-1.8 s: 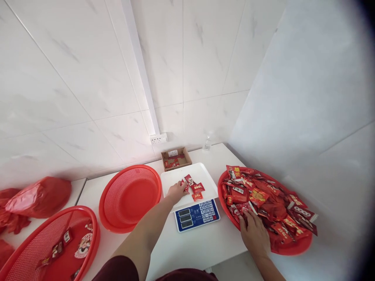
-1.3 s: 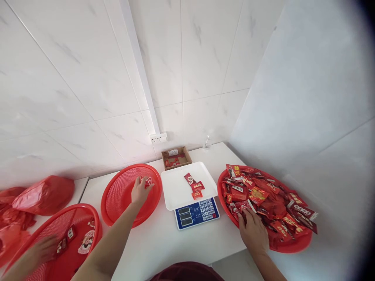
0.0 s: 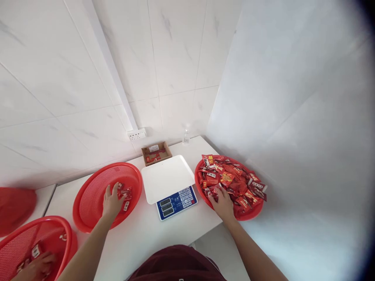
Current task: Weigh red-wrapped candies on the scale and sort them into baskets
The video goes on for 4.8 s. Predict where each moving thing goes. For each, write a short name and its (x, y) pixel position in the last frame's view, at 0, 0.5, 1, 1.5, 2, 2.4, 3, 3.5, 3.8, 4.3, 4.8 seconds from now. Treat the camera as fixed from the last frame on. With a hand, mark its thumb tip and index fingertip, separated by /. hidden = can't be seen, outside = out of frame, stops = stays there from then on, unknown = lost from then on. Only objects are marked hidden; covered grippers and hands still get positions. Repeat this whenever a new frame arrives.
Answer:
small red candy with white label: hidden hidden hidden hidden hidden (177, 169) (163, 176) stops
large red candy packet: hidden hidden hidden hidden hidden hidden (213, 173) (224, 163) (175, 190) (155, 185) (158, 185)
pair of dark red candies: hidden hidden hidden hidden hidden hidden hidden hidden (184, 184) (173, 182) (174, 180)
left hand: (123, 192)/(119, 183) (134, 203)/(130, 192) (137, 203)/(134, 194) (143, 207)/(142, 197) (146, 212)/(146, 202) (149, 211)/(149, 201) (147, 214)/(148, 204) (151, 215)/(152, 205) (167, 208)/(164, 194) (155, 185)/(155, 183) (154, 200)/(150, 196)
right hand: (211, 195)/(215, 188) (225, 185)/(220, 177) (211, 185)/(212, 175) (215, 182)/(214, 178) (222, 174)/(222, 176) (186, 171)/(188, 162) (214, 174)/(216, 167) (226, 166)/(233, 162) (181, 190)/(181, 180) (172, 178)/(173, 177) (177, 172)/(178, 169)

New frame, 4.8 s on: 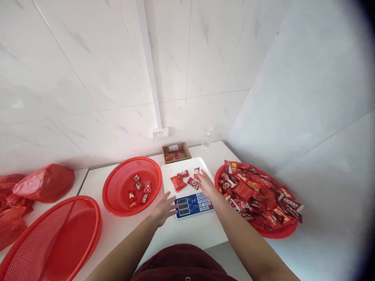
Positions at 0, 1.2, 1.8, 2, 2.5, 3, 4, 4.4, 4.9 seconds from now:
red plastic basket: (132, 186) (132, 186) (132, 186) (132, 186) (129, 196) (103, 256) (65, 247) stops
red plastic basket: (52, 241) (52, 241) (52, 241) (52, 241) (52, 241) (85, 191) (130, 174) stops
large red candy packet: (178, 183) (178, 183) (178, 183) (178, 183) (178, 183) (178, 183) (177, 179) (180, 181) (137, 183)
left hand: (176, 194)/(170, 191) (168, 212)/(169, 212) (161, 214)/(162, 213) (155, 215)/(154, 212) (106, 210)/(92, 210) (83, 222)/(93, 209) (192, 191)/(187, 173) (185, 183)/(184, 176) (163, 175)/(158, 164)
right hand: (198, 173)/(198, 170) (245, 187)/(248, 183) (206, 184)/(206, 179) (218, 199)/(218, 193) (221, 204)/(221, 198) stops

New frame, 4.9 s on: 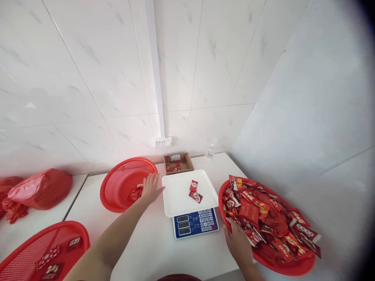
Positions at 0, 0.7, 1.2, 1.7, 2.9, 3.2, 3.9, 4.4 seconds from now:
pair of dark red candies: (195, 192) (183, 192) (143, 187) hidden hidden hidden hidden hidden
plain red candy packet: hidden hidden hidden hidden (210, 226) (179, 223) (162, 227) (162, 229)
bunch of red patterned candies: hidden hidden hidden hidden (235, 259) (209, 222) (189, 194) (189, 195)
left hand: (163, 188)/(159, 176) (182, 192)/(185, 193) (157, 194)/(153, 188) (189, 226)/(187, 217) (214, 230)/(215, 225) (181, 218)/(184, 220) (162, 223)/(166, 223) (162, 227)/(164, 227)
right hand: (225, 227)/(225, 219) (227, 228)/(224, 218) (236, 219)/(232, 209) (238, 216)/(232, 210) (219, 237)/(212, 230) (205, 209)/(204, 210) (197, 194)/(198, 187) (218, 202)/(220, 194)

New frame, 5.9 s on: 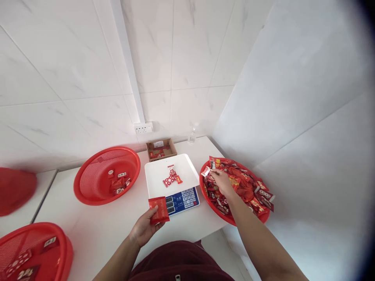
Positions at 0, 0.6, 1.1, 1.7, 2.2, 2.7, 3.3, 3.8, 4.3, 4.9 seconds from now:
plain red candy packet: (159, 210) (153, 215) (151, 212) (155, 211) (155, 214) (155, 215) (152, 216) (178, 211) (217, 196) (215, 196)
small white and red candy: (206, 172) (172, 172) (164, 173) stops
dark red candy: hidden hidden hidden hidden (214, 196) (185, 173) stops
left hand: (159, 207)/(161, 207) (153, 210)/(155, 211) (152, 209)/(154, 209) (156, 208)/(158, 208) (155, 210)/(157, 210) (154, 212)/(157, 212) (153, 216)/(154, 212) (167, 212)/(166, 207) (170, 188)/(168, 175) (175, 195)/(176, 182)
right hand: (209, 172)/(208, 172) (181, 168)/(180, 165) (193, 176)/(192, 169) (216, 193)/(212, 191) (215, 197)/(211, 197) (194, 179)/(193, 174) (168, 195)/(166, 188) (180, 205)/(180, 204) (215, 200)/(220, 190) (214, 203)/(216, 194)

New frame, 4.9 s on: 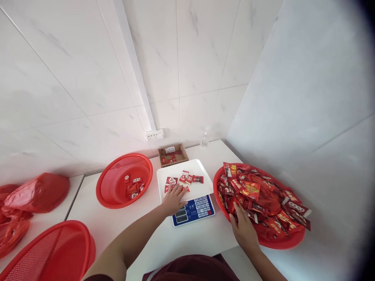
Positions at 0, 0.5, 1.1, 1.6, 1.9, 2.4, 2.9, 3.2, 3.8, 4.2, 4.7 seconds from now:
bunch of red patterned candies: (176, 186) (176, 186) (173, 186) (175, 189) (173, 188) (175, 186) (183, 179) (182, 176) (189, 178) (190, 181) (182, 191)
left hand: (188, 202)/(188, 189) (196, 193)/(194, 180) (193, 200)/(193, 191) (178, 201)/(175, 179) (172, 187)/(172, 183) (189, 188)/(184, 176) (189, 183)/(187, 178) (184, 178)/(184, 177) (190, 183)/(192, 174) (189, 183)/(191, 178) (179, 197)/(183, 192)

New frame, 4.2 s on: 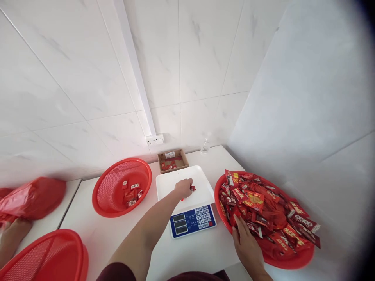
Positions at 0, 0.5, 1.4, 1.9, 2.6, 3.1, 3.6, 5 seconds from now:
bunch of red patterned candies: (190, 189) (182, 199) (63, 265) (74, 262) stops
red and yellow candy packet: hidden hidden hidden hidden hidden hidden (238, 198) (180, 184)
left hand: (189, 192)/(191, 186) (179, 206)/(183, 201) (69, 254)/(59, 259) (109, 211)/(105, 206) (133, 212)/(131, 206) (186, 232)/(186, 221) (181, 230)/(182, 222) (171, 241)/(174, 231)
right hand: (234, 228)/(233, 216) (234, 228)/(233, 216) (233, 231)/(234, 215) (233, 229)/(234, 215) (255, 218)/(248, 214) (228, 207)/(226, 201) (240, 200)/(239, 204) (228, 214)/(231, 201)

